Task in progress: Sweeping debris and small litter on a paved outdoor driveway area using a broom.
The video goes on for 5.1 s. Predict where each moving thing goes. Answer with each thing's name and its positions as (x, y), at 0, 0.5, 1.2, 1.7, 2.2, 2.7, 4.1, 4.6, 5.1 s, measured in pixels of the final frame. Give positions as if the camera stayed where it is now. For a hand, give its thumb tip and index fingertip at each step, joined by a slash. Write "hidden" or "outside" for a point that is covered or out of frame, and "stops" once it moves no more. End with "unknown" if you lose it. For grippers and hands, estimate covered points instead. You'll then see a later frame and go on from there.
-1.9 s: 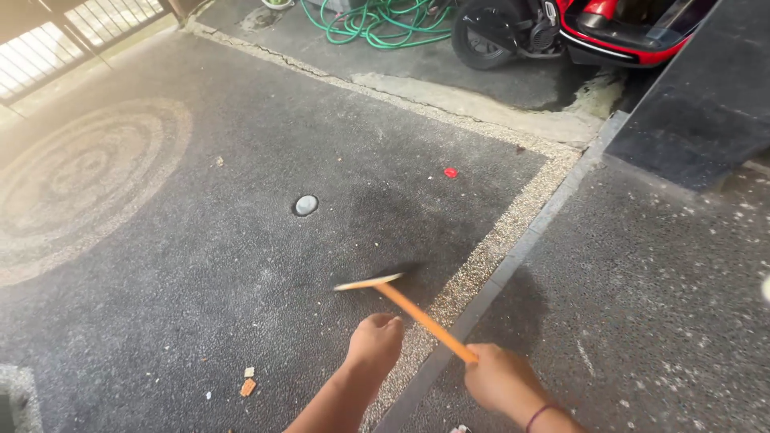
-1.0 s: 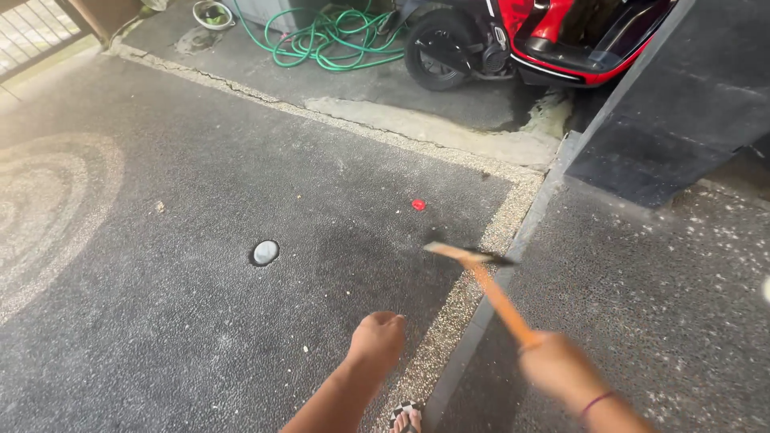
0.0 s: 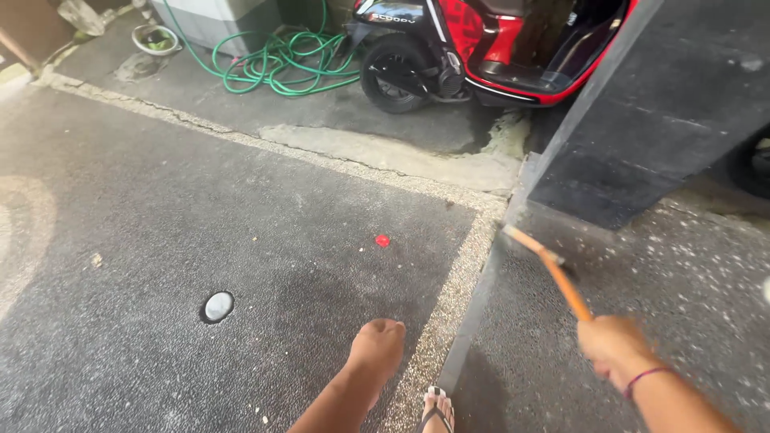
orange-handled broom: (562, 283) (393, 284) (507, 228) (376, 234) (556, 165) (374, 186) (265, 173) (274, 162) (155, 180)
small red piece of litter: (383, 241) (355, 234) (352, 218) (352, 218) (352, 218) (352, 218) (236, 359) (166, 355) (166, 355)
left hand: (400, 325)/(400, 329) (415, 310)/(416, 313) (408, 269)/(407, 274) (404, 248)/(406, 252) (405, 217)/(406, 225) (429, 185)/(429, 194) (303, 182)/(309, 189) (262, 216)/(270, 220) (255, 224)/(263, 226)
right hand: (586, 326)/(580, 335) (502, 316)/(489, 314) (543, 268)/(536, 269) (491, 253)/(476, 253) (577, 193)/(566, 189) (473, 180)/(460, 187) (341, 145)/(335, 152) (311, 159)/(308, 161) (213, 143)/(216, 140)

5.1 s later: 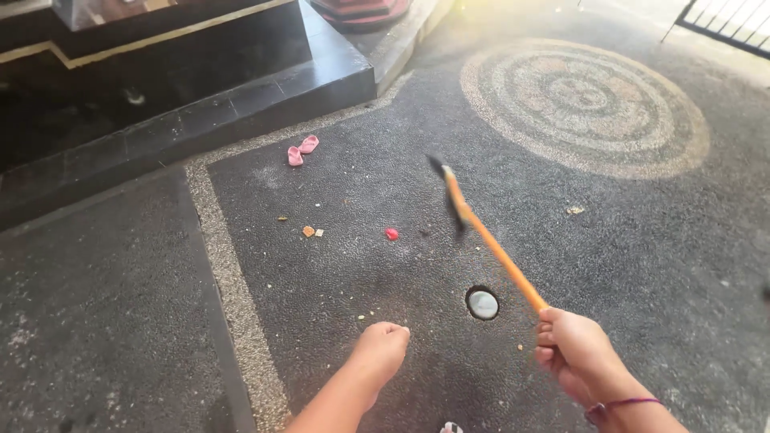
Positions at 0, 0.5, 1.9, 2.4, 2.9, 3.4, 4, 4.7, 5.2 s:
orange-handled broom: (491, 243) (520, 331) (390, 332) (498, 228) (402, 375) (518, 246) (468, 352) (393, 325) (427, 298)
left hand: (405, 332)/(410, 340) (423, 338)/(429, 349) (407, 353)/(421, 367) (464, 328)/(471, 338) (460, 326)/(467, 336) (463, 332)/(469, 331) (460, 333)/(466, 338) (441, 322)/(450, 328) (421, 318)/(430, 323)
right hand: (543, 312)/(546, 317) (528, 367)/(531, 364) (483, 321)/(472, 320) (568, 268)/(562, 260) (520, 373)/(506, 366) (588, 295)/(584, 284) (587, 374)/(569, 364) (511, 351)/(498, 342) (518, 310)/(509, 307)

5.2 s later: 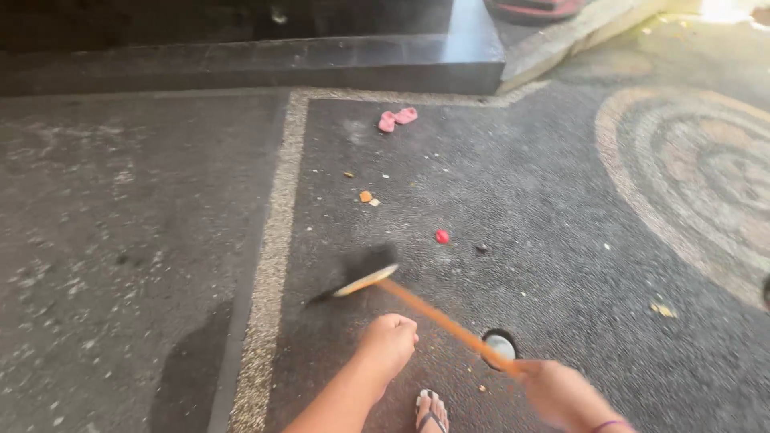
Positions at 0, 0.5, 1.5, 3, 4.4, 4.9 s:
orange-handled broom: (433, 315) (508, 256) (505, 247) (248, 193) (434, 195) (419, 139)
small red piece of litter: (442, 237) (522, 200) stops
small brown scrap: (349, 174) (349, 174) (349, 174) (349, 174) hidden (484, 144)
small dark lump of debris: (481, 248) (591, 276) (584, 277) hidden hidden hidden
left hand: (411, 330)/(419, 340) (458, 297)/(464, 306) (442, 281)/(450, 286) (338, 197)/(347, 200) (346, 141)/(357, 145) (381, 128)/(391, 132)
right hand: (521, 378)/(513, 370) (571, 349)/(571, 337) (559, 328)/(557, 320) (359, 231)/(353, 229) (498, 225)/(496, 223) (475, 183)/(478, 182)

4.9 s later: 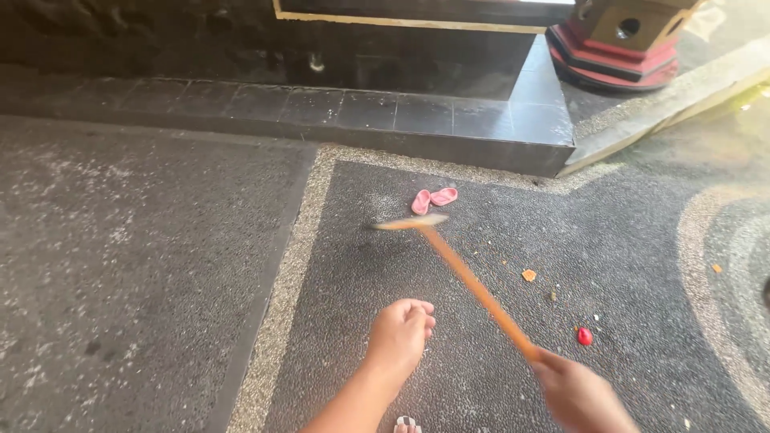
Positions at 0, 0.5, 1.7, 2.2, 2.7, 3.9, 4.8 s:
orange-handled broom: (469, 279) (437, 283) (590, 367) (451, 266) (503, 334) (559, 289) (547, 273)
small brown scrap: (553, 296) (629, 307) stops
small pink sandal: (421, 202) (421, 202) (421, 202) (421, 202) (421, 202) (421, 202) (443, 203)
left hand: (420, 310)/(433, 313) (428, 294)/(440, 297) (485, 279)/(495, 288) (484, 275)/(493, 284) (463, 236)/(472, 246) (517, 193)/(523, 202) (581, 185)/(588, 196)
right hand: (538, 373)/(541, 360) (512, 341)/(504, 334) (573, 420)/(569, 417) (522, 388)/(519, 369) (560, 423)/(557, 415) (616, 355)/(616, 353) (640, 344)/(637, 339)

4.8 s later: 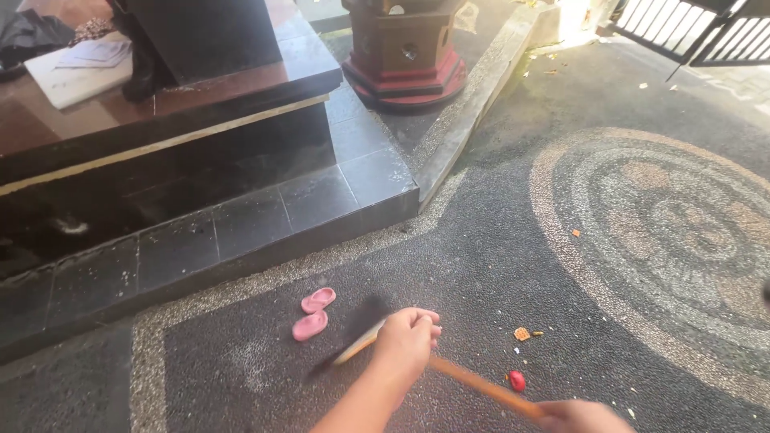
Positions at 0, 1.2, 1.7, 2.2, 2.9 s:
orange-handled broom: (448, 368) (446, 266) (414, 275) (560, 333) (471, 371)
small pink sandal: (310, 326) (300, 294) (300, 294) hidden hidden
left hand: (427, 317)/(439, 321) (384, 249)/(394, 255) (423, 251)/(432, 260) (480, 269)/(488, 280) (475, 266)/(477, 278)
right hand: (562, 421)/(557, 407) (481, 322)/(486, 320) (474, 356)/(480, 346) (587, 427)/(598, 421) outside

